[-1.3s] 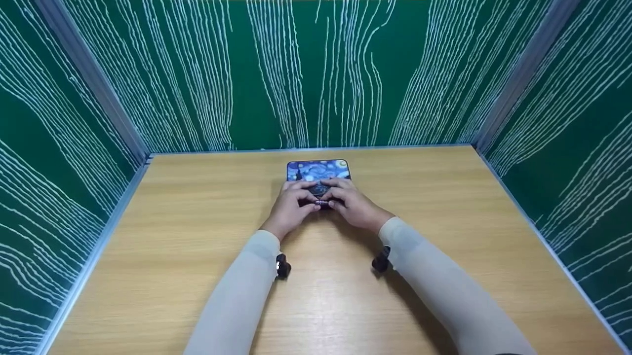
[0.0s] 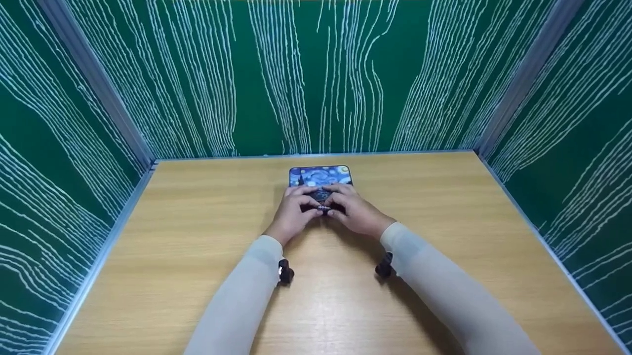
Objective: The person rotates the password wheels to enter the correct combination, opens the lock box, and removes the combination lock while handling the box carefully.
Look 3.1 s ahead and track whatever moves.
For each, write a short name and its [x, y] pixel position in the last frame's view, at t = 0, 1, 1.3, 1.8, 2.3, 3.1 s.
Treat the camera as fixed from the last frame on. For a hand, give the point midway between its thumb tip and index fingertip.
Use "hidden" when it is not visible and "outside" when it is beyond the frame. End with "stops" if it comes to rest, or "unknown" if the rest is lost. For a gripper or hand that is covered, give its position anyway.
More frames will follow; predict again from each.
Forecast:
small silver combination padlock: [324, 208] [322, 205] [322, 205] [322, 209] [327, 210] [325, 237]
left hand: [334, 208] [333, 201] [331, 199] [334, 203] [339, 210] [336, 239]
right hand: [340, 208] [339, 203] [337, 202] [335, 205] [340, 212] [340, 239]

